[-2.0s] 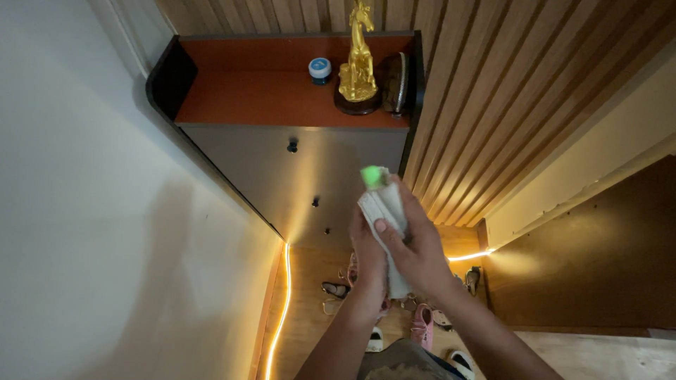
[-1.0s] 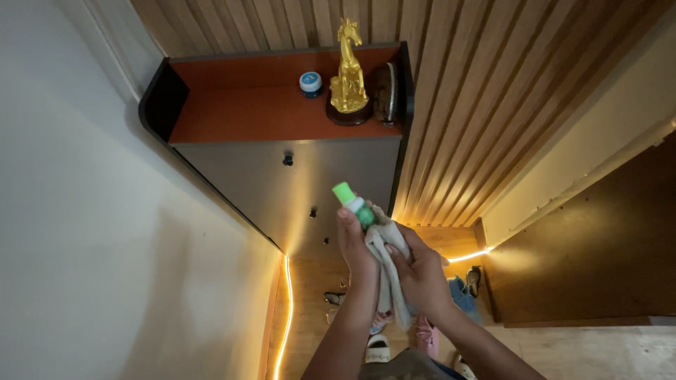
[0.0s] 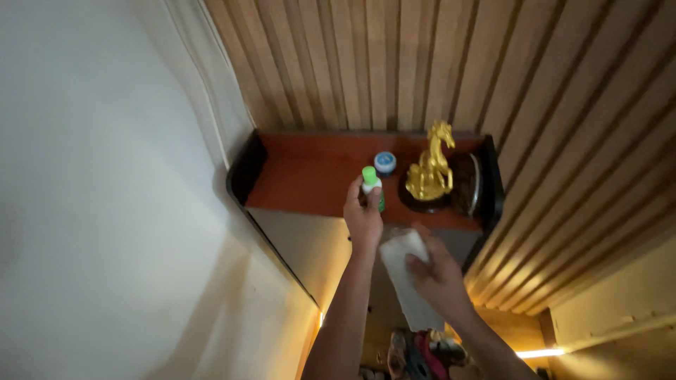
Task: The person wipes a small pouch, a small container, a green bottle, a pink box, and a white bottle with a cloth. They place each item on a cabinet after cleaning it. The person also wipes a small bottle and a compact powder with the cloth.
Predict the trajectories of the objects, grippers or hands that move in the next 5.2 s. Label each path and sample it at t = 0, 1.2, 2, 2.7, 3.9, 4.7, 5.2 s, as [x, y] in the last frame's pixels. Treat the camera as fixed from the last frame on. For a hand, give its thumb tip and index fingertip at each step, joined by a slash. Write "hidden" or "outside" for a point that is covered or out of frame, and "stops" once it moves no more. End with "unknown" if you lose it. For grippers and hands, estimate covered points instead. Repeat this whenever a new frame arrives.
off-white cloth: [407, 272] [390, 244] [478, 328] outside outside outside outside
green-capped bottle: [372, 188] [361, 151] [385, 167] stops
left hand: [377, 187]/[366, 175] [365, 169]/[349, 151] [481, 314]/[475, 279] outside outside outside [593, 361]/[620, 362]
right hand: [411, 257]/[419, 226] [387, 220]/[393, 197] [504, 296]/[460, 286] outside outside outside outside

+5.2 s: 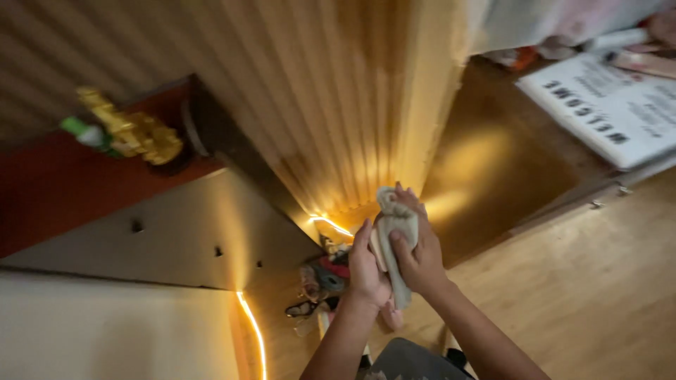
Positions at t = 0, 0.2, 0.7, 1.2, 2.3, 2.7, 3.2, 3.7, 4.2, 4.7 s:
off-white cloth: [396, 234] [338, 242] [313, 257] [380, 249] [279, 315] [282, 301] [254, 278] [241, 255] [209, 280] [237, 238]
pink rectangular makeup box: [377, 249] [369, 249] [349, 249] [333, 249] [287, 309] [260, 352] [195, 318] [185, 311] [189, 294] [193, 278]
left hand: [364, 222]/[390, 211] [322, 224]/[347, 211] [304, 231]/[332, 224] [306, 234]/[323, 229] [245, 309]/[273, 272] [238, 321]/[276, 280] [186, 294]/[223, 263] [183, 285]/[229, 261] [214, 271]/[258, 250] [243, 298]/[225, 238]
right hand: [393, 235]/[398, 195] [334, 260]/[346, 214] [303, 280]/[313, 235] [368, 242]/[369, 233] [298, 353]/[283, 321] [302, 330]/[279, 313] [272, 285]/[272, 264] [250, 271]/[247, 249] [216, 299]/[210, 269] [255, 257]/[248, 236]

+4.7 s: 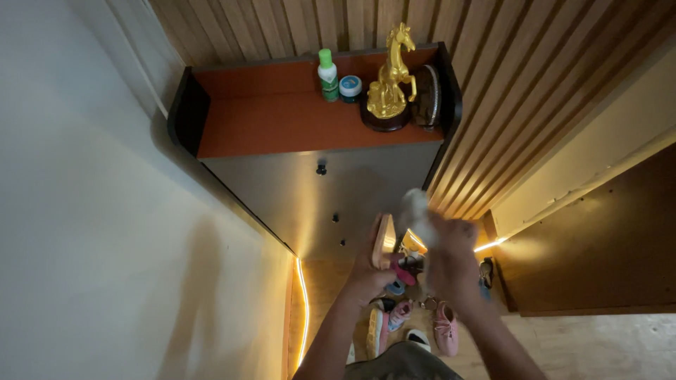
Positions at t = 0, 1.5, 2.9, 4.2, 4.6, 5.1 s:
off-white cloth: [416, 216] [397, 210] [286, 203] [299, 185] [362, 206] [500, 311]
pink rectangular makeup box: [384, 242] [372, 234] [215, 120] stops
left hand: [396, 275]/[384, 214] [346, 231]/[360, 211] [249, 152]/[242, 135] [281, 160]/[287, 143] [354, 168]/[359, 161] [522, 252]/[530, 241]
right hand: [430, 239]/[430, 217] [409, 227]/[405, 217] [258, 170]/[256, 136] [288, 186]/[300, 138] [356, 197]/[359, 176] [518, 279]/[516, 265]

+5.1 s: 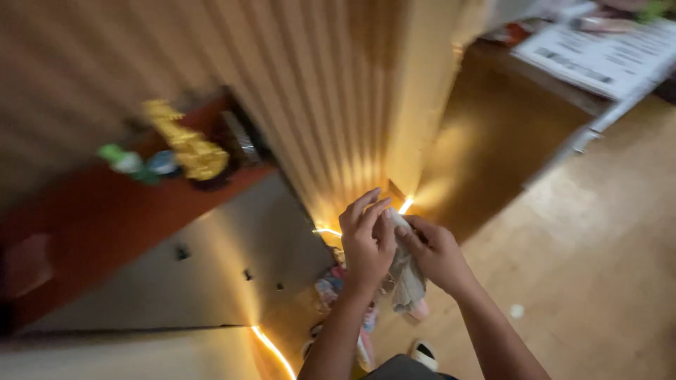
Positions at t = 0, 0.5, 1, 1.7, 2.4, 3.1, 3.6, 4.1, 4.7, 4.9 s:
off-white cloth: [404, 266] [514, 274] [563, 236] [636, 137] [675, 88] outside outside outside outside outside
white roll-on deodorant bottle: hidden hidden outside outside outside outside [662, 28] [666, 106] [613, 162] [595, 181]
left hand: [386, 212]/[387, 200] [526, 218]/[530, 211] [591, 162]/[597, 160] outside outside outside outside/[665, 7] [675, 76]/[662, 88] [655, 111]/[634, 118] [599, 135]/[592, 147]
right hand: [401, 232]/[397, 221] [537, 251]/[521, 238] [586, 218]/[563, 207] [659, 109]/[635, 107] outside outside outside outside outside [671, 134]/[675, 109]

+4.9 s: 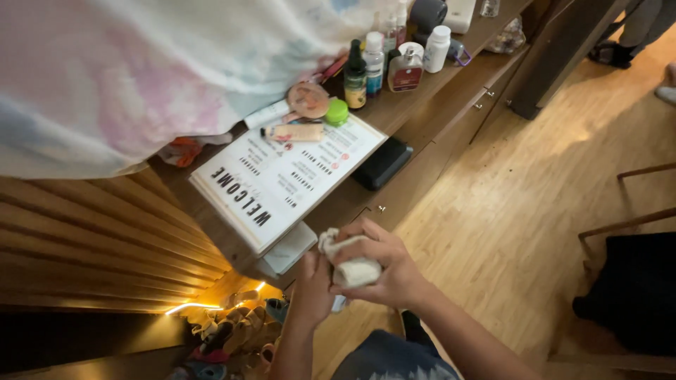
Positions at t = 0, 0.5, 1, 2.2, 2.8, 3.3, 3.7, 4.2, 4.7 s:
off-white cloth: [353, 264] [321, 305] [352, 351] outside outside outside outside outside outside
white roll-on deodorant bottle: [339, 300] [328, 337] [358, 361] [251, 377] outside outside outside outside outside
left hand: [327, 252]/[338, 255] [312, 299]/[331, 311] [339, 315]/[345, 310] outside/[241, 361] outside outside outside outside outside
right hand: [337, 292]/[338, 259] [307, 312]/[312, 290] [343, 361]/[342, 338] outside outside outside outside outside outside/[67, 370]

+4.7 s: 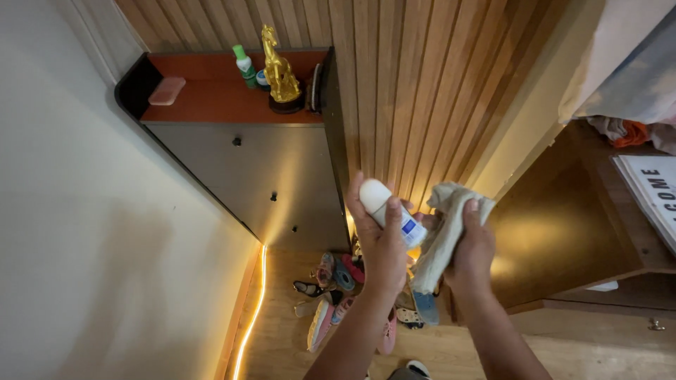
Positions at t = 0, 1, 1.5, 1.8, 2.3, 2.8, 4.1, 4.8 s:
off-white cloth: [447, 230] [411, 256] [423, 273] [442, 256] [436, 240] [408, 262] [354, 243] [298, 195]
white roll-on deodorant bottle: [392, 213] [382, 235] [385, 240] [402, 242] [423, 266] [386, 227] [320, 211] [231, 126]
left hand: [390, 199]/[362, 178] [366, 219]/[380, 223] [365, 220]/[379, 220] [384, 224]/[398, 226] [430, 249]/[426, 239] [383, 229]/[384, 224] [323, 209]/[333, 207] [232, 121]/[226, 115]
right hand: [472, 203]/[452, 200] [424, 283]/[405, 245] [443, 289]/[411, 260] [438, 252]/[437, 228] [424, 221]/[422, 217] [399, 261]/[396, 249] [345, 228]/[343, 227] [288, 174]/[289, 179]

